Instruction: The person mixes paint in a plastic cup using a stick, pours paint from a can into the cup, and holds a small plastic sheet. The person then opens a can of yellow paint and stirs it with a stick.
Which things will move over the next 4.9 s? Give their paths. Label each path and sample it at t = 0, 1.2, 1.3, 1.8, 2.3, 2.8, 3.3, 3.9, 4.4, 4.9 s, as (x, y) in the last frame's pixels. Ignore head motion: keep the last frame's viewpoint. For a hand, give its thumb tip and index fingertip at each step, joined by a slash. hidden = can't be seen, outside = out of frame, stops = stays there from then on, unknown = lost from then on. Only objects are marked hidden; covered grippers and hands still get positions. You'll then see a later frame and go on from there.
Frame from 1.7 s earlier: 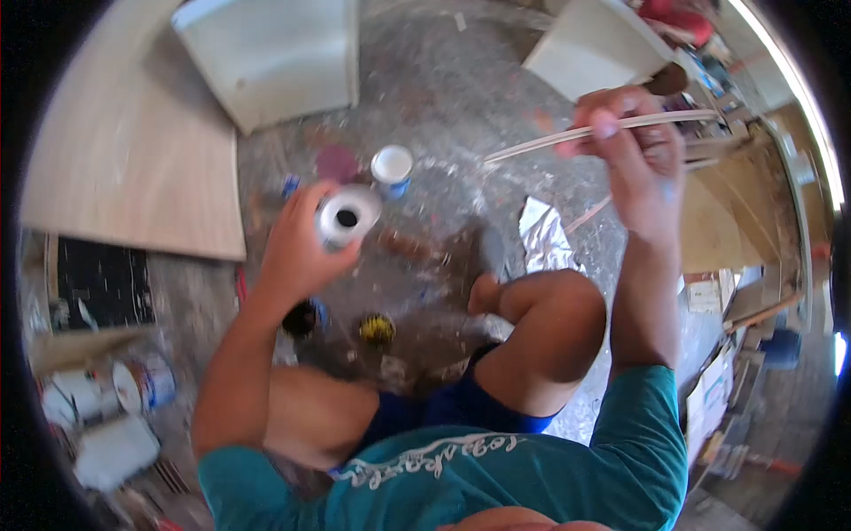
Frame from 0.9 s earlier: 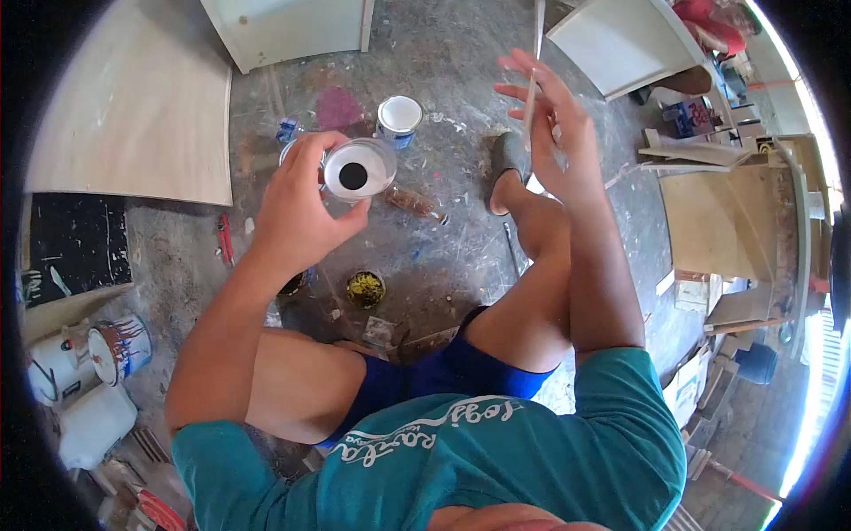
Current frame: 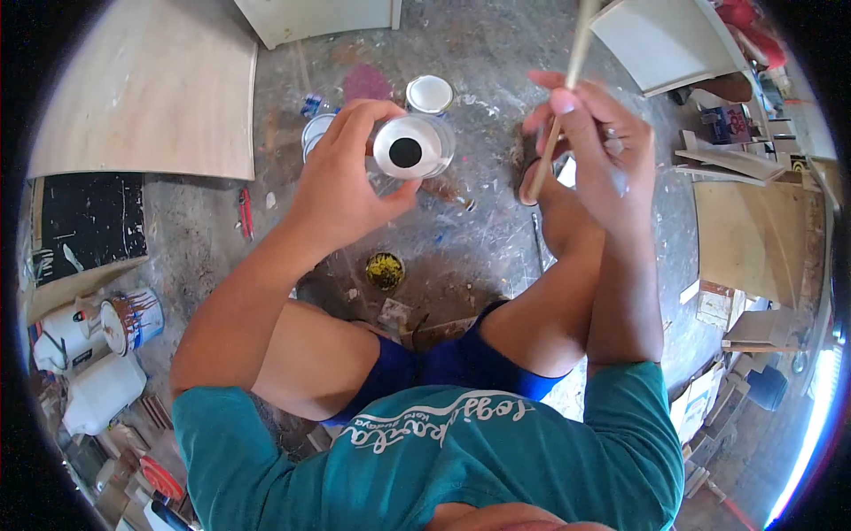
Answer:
clear plastic mixing cup: (414, 147) (407, 150) (408, 152) (415, 160) (419, 164) (419, 166) (422, 167) (420, 165) (414, 160) (412, 162)
thin wooden stirring stick: (565, 96) (513, 140) (507, 143) (504, 141) (504, 150) (505, 166) (511, 156) (505, 170) (507, 162) (508, 146)
left hand: (410, 178)/(401, 117) (399, 179)/(388, 113) (403, 181)/(393, 113) (411, 189)/(405, 124) (413, 193)/(409, 127) (415, 194)/(411, 130) (418, 197)/(415, 133) (414, 193)/(415, 128) (410, 191)/(408, 125) (407, 188)/(403, 126)
right hand: (552, 98)/(537, 87) (526, 129)/(502, 130) (506, 130)/(490, 140) (485, 137)/(484, 141) (481, 145)/(478, 159) (475, 163)/(474, 168) (480, 146)/(475, 147) (476, 161)/(471, 169) (479, 160)/(477, 161) (480, 142)/(482, 144)

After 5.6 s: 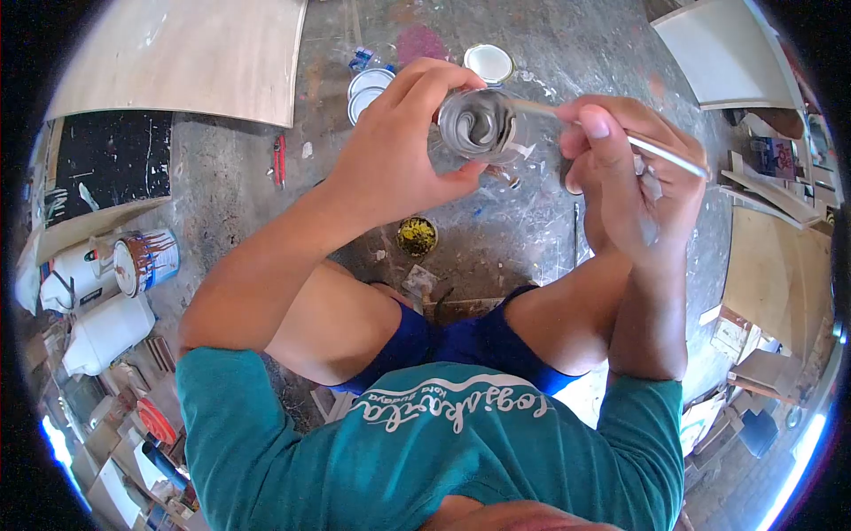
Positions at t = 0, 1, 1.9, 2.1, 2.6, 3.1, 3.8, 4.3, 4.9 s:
thin wooden stirring stick: (601, 127) (605, 125) (599, 148) (598, 151) (591, 154) (594, 159) (600, 148) (597, 146) (618, 120)
left hand: (464, 156)/(479, 85) (471, 158)/(483, 84) (478, 164)/(488, 94) (479, 166)/(489, 93) (476, 164)/(489, 92) (471, 164)/(489, 88) (475, 163)/(488, 89) (479, 161)/(492, 92) (476, 166)/(497, 92)
right hand: (576, 109)/(573, 119) (578, 112)/(570, 126) (561, 134)/(570, 149) (569, 137)/(554, 146) (564, 139)/(553, 147) (563, 140)/(555, 147) (579, 129)/(556, 145) (584, 117)/(562, 128) (599, 96)/(569, 118)

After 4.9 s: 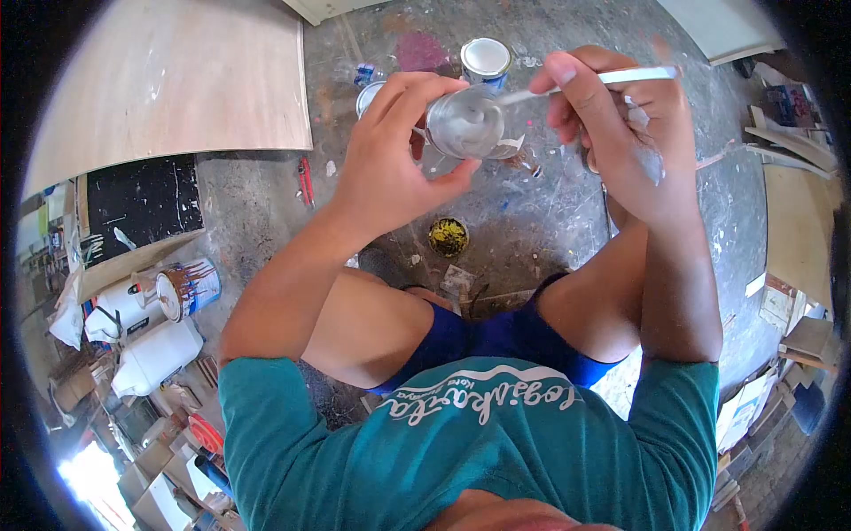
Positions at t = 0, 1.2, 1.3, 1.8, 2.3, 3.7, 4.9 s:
clear plastic mixing cup: (472, 123) (475, 124) (476, 126) (470, 122) (468, 116) (482, 143) (432, 93)
thin wooden stirring stick: (578, 82) (570, 109) (577, 93) (575, 91) (582, 95) (545, 111) (531, 98)
left hand: (464, 160)/(465, 86) (463, 161)/(466, 84) (466, 162)/(467, 85) (462, 156)/(462, 82) (461, 151)/(456, 75) (475, 178)/(480, 110) (428, 137)/(415, 56)
right hand: (547, 63)/(531, 94) (540, 85)/(532, 106) (538, 83)/(531, 102) (540, 78)/(526, 97) (543, 81)/(538, 100) (533, 95)/(529, 117) (509, 107)/(514, 93)

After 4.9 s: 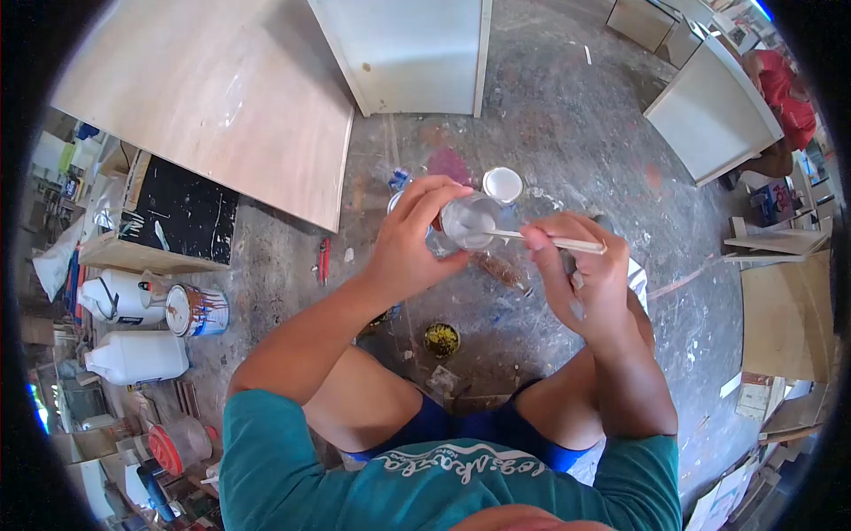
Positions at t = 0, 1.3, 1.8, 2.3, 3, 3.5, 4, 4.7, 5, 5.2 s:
clear plastic mixing cup: (472, 222) (475, 220) (504, 248) (457, 203) (437, 166) (479, 237) (483, 253) (429, 188) (361, 182) (352, 187)
thin wooden stirring stick: (539, 239) (560, 215) (563, 220) (515, 181) (490, 144) (510, 185) (499, 185) (394, 147) (319, 143) (302, 147)
left hand: (461, 252)/(468, 193) (471, 245)/(470, 191) (493, 278)/(489, 221) (468, 239)/(446, 180) (439, 192)/(421, 141) (467, 267)/(476, 212) (475, 288)/(479, 193) (429, 215)/(423, 156) (371, 205)/(327, 153) (365, 207)/(308, 155)
right hand: (524, 243)/(529, 235) (582, 204)/(561, 207) (560, 211)/(552, 210) (607, 251)/(606, 208) (571, 194)/(568, 158) (525, 141)/(526, 164) (514, 113)/(513, 136) (545, 136)/(545, 123) (510, 224)/(524, 184) (495, 211)/(516, 173)

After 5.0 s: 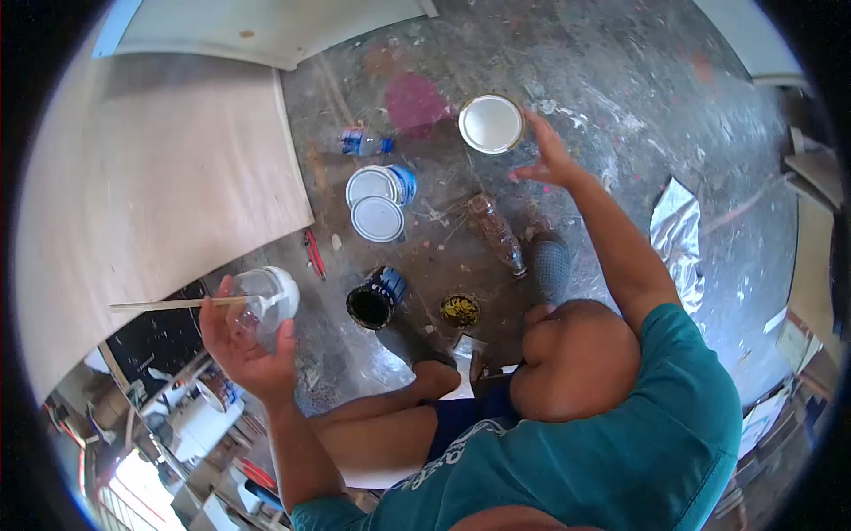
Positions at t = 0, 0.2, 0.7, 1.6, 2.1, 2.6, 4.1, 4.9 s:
clear plastic mixing cup: (261, 299) (251, 331) (289, 399) (293, 507) (310, 450) (347, 435) (334, 444) (322, 451)
thin wooden stirring stick: (186, 304) (176, 344) (217, 399) (203, 501) (232, 426) (271, 405) (256, 411) (250, 428)
open blue-labelled can of white paint: (491, 125) (491, 126) (512, 139) outside (378, 496) (443, 480) (436, 418) (433, 363)
left hand: (288, 320)/(204, 298) (277, 347)/(188, 334) (320, 412)/(223, 395) (326, 497)/(244, 514) (343, 444)/(261, 450) (376, 430)/(302, 433) (365, 439)/(289, 443) (355, 446)/(281, 451)
right hand: (514, 170)/(523, 110) (488, 163)/(507, 98) (502, 172)/(528, 110) outside (428, 465)/outside (469, 454)/outside (435, 452)/(416, 487) (427, 433)/(387, 409)

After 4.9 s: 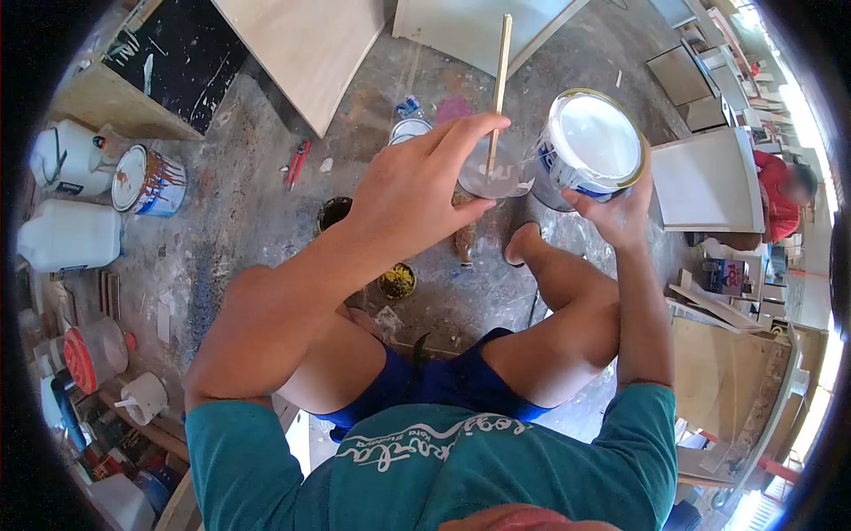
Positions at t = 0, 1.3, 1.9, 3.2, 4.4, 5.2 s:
clear plastic mixing cup: (496, 163) (430, 114) (554, 255) (562, 239) (553, 221) (549, 219)
thin wooden stirring stick: (500, 93) (400, 55) (578, 193) (633, 240) (628, 219) (630, 211)
open blue-labelled can of white paint: (589, 147) (518, 174) (559, 183) stops
left hand: (480, 201)/(501, 124) (429, 154)/(414, 69) (528, 284)/(570, 218) (547, 267)/(577, 201) (537, 247)/(562, 181) (534, 249)/(554, 178)
right hand: (563, 191)/(615, 124) (504, 186)/(538, 171) (627, 182)/(610, 161) (631, 237)/(626, 239) (625, 217)/(615, 218) (624, 210)/(613, 212)

